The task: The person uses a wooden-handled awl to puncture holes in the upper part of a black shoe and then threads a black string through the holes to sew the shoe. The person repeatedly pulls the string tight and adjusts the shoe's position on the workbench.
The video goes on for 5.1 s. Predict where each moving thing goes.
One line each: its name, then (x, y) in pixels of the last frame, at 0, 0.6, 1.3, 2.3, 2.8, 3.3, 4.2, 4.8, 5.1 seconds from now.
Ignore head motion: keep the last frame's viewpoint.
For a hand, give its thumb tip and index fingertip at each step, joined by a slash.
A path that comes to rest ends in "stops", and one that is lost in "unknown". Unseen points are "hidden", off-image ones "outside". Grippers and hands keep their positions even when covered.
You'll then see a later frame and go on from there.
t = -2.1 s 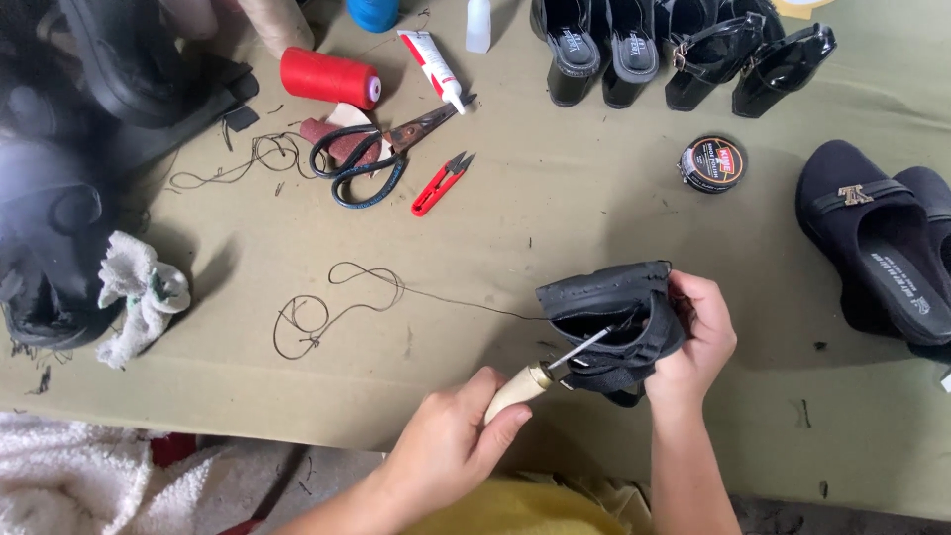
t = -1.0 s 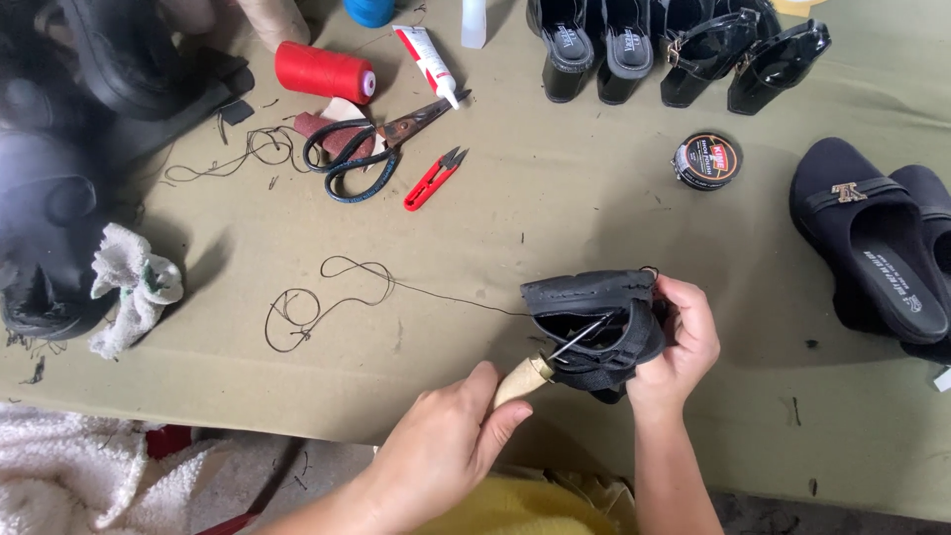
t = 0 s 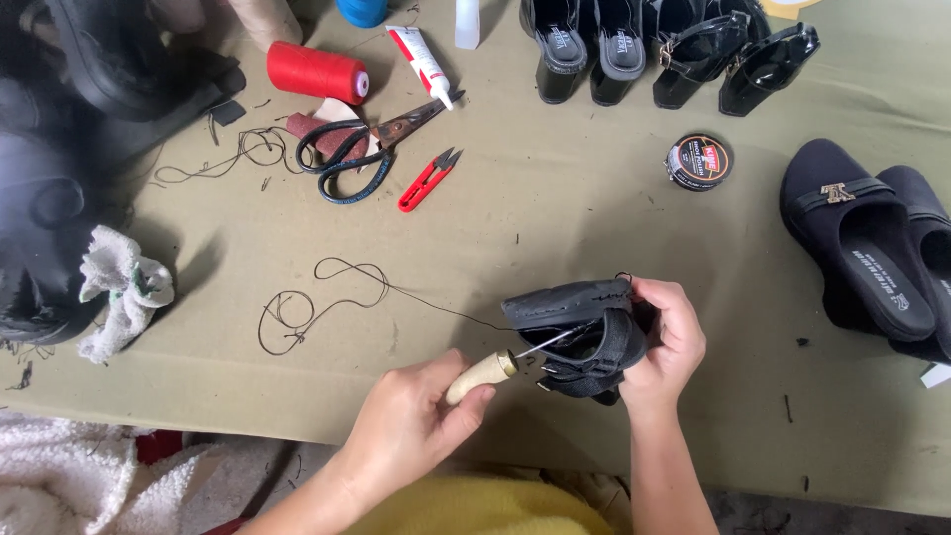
black strappy sandal: (582, 336) (581, 334) (578, 332) (570, 319) (507, 299) (503, 285) (491, 288) (502, 288) (507, 287)
wooden-handled awl: (487, 372) (493, 375) (481, 383) (365, 268) (313, 216) (403, 204) (417, 208) stops
long black sewing thread: (386, 284) (386, 284) (396, 293) (296, 309) (389, 325) (330, 250) (321, 248) (335, 240) (338, 238)
left hand: (486, 391)/(450, 408) (487, 394)/(458, 410) (478, 397)/(464, 412) outside (346, 240)/(357, 243) (433, 229)/(438, 217) (446, 231)/(453, 209) (455, 228)/(458, 212) (454, 226)/(452, 218)
right hand: (618, 309)/(628, 286) (616, 307)/(628, 285) (614, 305)/(625, 285) (590, 297)/(617, 276) (500, 295)/(521, 254) (509, 257)/(503, 235) (487, 215)/(496, 246) (534, 185)/(529, 223) (564, 173)/(556, 211)

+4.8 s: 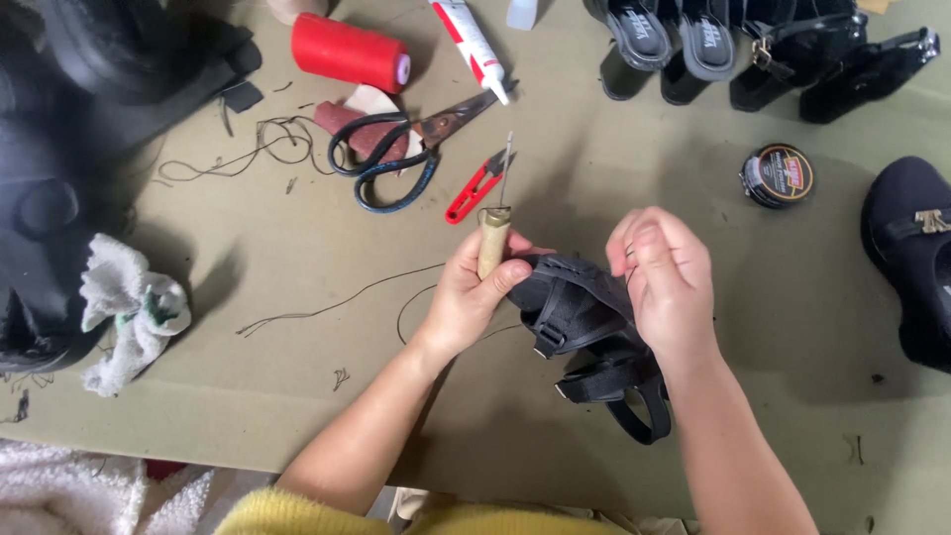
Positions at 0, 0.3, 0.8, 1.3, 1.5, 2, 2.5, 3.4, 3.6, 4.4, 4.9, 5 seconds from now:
black strappy sandal: (588, 336) (597, 337) (591, 333) (589, 335) (584, 332) (592, 338) (599, 336) (569, 341) (565, 346) (582, 323) stops
wooden-handled awl: (493, 236) (493, 239) (487, 236) (487, 234) (485, 232) (494, 250) (498, 264) (483, 258) (482, 261) (483, 246) stops
long black sewing thread: (394, 276) (401, 277) (394, 277) (391, 275) (392, 271) (393, 271) (394, 278) (608, 235) (610, 242) (605, 238) (594, 231) (595, 227)
left hand: (534, 264)/(533, 241) (535, 262)/(528, 248) (526, 258)/(520, 249) (526, 256)/(521, 248) (526, 254)/(521, 247) (540, 292)/(541, 248) (548, 299)/(547, 252) (528, 289)/(542, 255) (524, 296)/(540, 262) (533, 277)/(533, 236) (527, 268)/(529, 231) (529, 269)/(528, 229)
right hand: (644, 223)/(630, 266) (683, 212)/(666, 255) (641, 264)/(625, 277) (580, 271)/(586, 262) (586, 267)/(590, 270) (596, 265)/(595, 286) (618, 258)/(614, 282) (639, 241)/(644, 268) (646, 245)/(636, 272) (627, 202)/(620, 196) (609, 271)/(591, 262) (596, 267)/(580, 256)

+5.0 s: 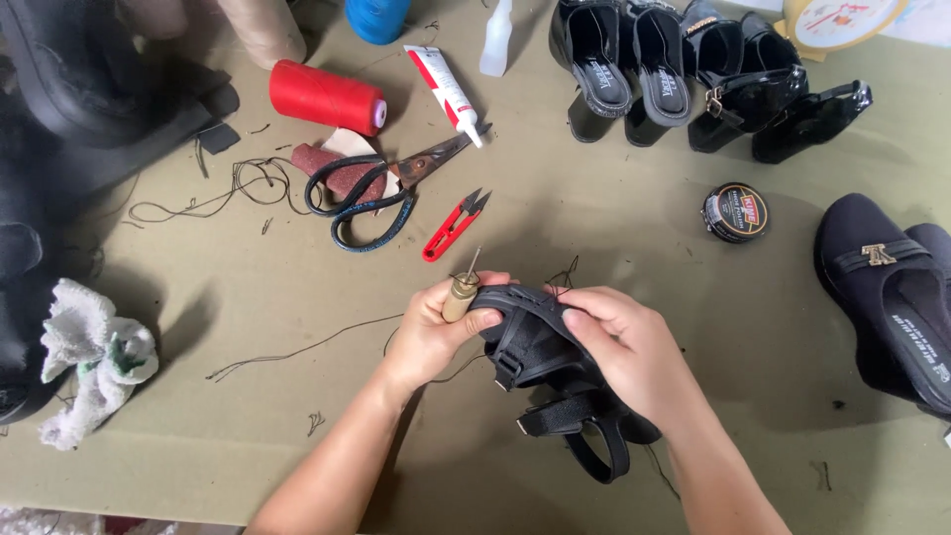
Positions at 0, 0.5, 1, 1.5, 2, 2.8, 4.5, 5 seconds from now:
black strappy sandal: (556, 372) (547, 370) (545, 368) (547, 372) (549, 376) (544, 377) (569, 389) (575, 386)
long black sewing thread: (565, 275) (544, 283) (544, 271) (573, 270) (581, 262) (604, 267) hidden hidden
right hand: (566, 316)/(551, 304) (551, 305)/(553, 309) (557, 287)/(550, 297) (585, 291)/(583, 294) (600, 272)/(592, 275) (609, 281)/(611, 261) unknown

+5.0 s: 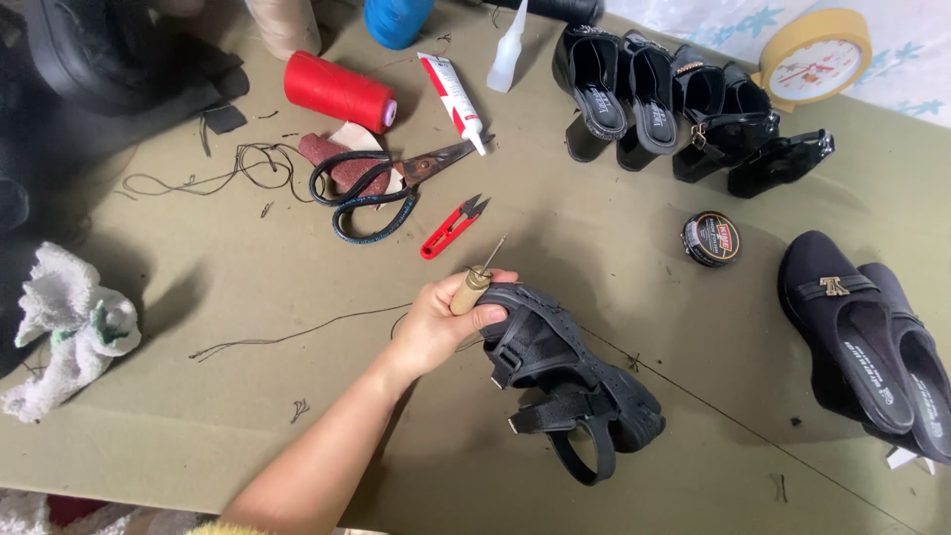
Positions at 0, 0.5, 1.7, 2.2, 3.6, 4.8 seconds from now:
black strappy sandal: (568, 374) (572, 367) (558, 356) stops
wooden-handled awl: (471, 288) (474, 280) (436, 348) (428, 345) (422, 370) (366, 368)
long black sewing thread: hidden (714, 430) (714, 430) (360, 355) (358, 355) (447, 355)
left hand: (503, 315)/(504, 279) (508, 304)/(513, 273) (466, 361)/(463, 365) (489, 379)/(464, 389) (471, 387)/(450, 411) (390, 386)/(401, 374)

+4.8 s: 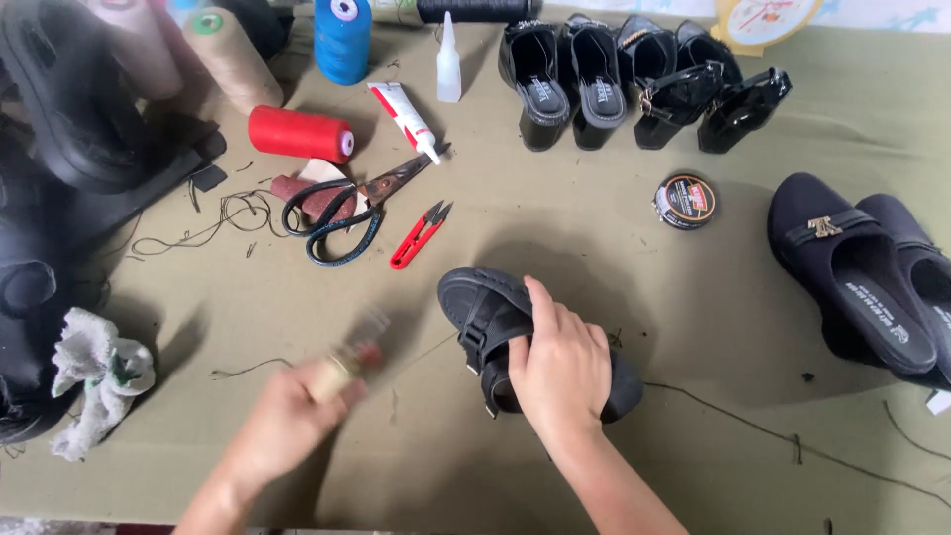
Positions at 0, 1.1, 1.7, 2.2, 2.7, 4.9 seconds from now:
black strappy sandal: (513, 336) (502, 329) (515, 330) (541, 327) (550, 310) (543, 333)
wooden-handled awl: (336, 373) (343, 309) (282, 301) (328, 299) (324, 247) (439, 253)
long black sewing thread: (423, 354) (371, 303) (403, 322) (420, 310) (411, 310) hidden
left hand: (359, 387)/(372, 376) (377, 309)/(387, 317) (311, 322)/(313, 319) (339, 325)/(313, 342) (338, 254)/(350, 228) (477, 267)/(477, 235)
right hand: (532, 334)/(532, 284) (532, 332)/(526, 265) (528, 322)/(538, 271) (548, 286)/(552, 278) (563, 256)/(552, 256) unknown

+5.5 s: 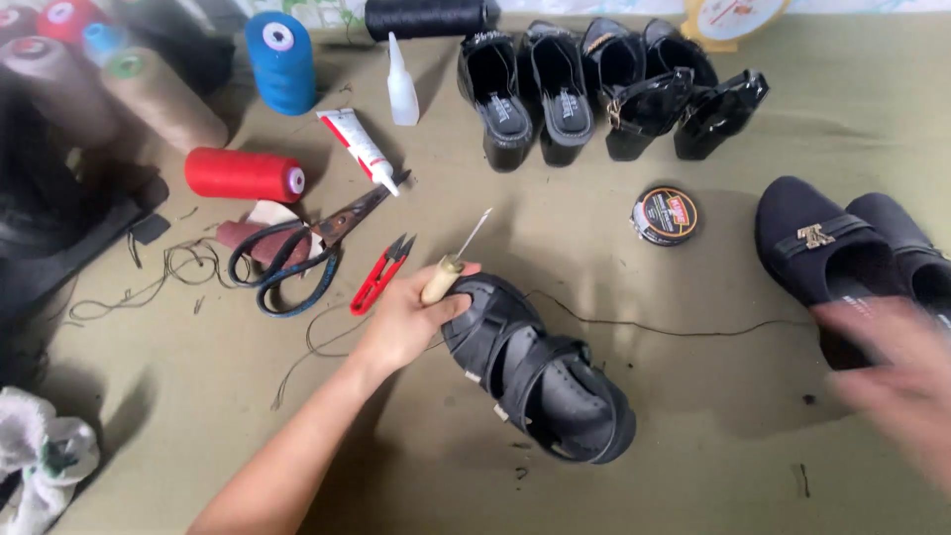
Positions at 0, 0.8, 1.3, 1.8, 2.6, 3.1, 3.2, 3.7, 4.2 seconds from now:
black strappy sandal: (535, 369) (524, 367) (512, 361) stops
wooden-handled awl: (443, 279) (431, 297) (243, 253) (202, 279) (480, 360) (490, 356) (478, 353) (449, 351) (469, 347)
long black sewing thread: (639, 325) (618, 323) (611, 322) stops
left hand: (467, 301)/(475, 270) (398, 299)/(431, 278) (187, 282)/(238, 263) (251, 282)/(180, 279) (449, 376)/(439, 395) (478, 360)/(448, 395) (473, 361)/(436, 390) (449, 364)/(400, 373) (466, 364)/(428, 371)
right hand: (796, 390)/(774, 325) (541, 435)/(541, 374) (534, 494)/(523, 384) (524, 481)/(524, 380) (485, 478)/(503, 392) (485, 484)/(504, 393) (483, 483)/(503, 393) (486, 478)/(497, 393) (492, 475)/(500, 398)

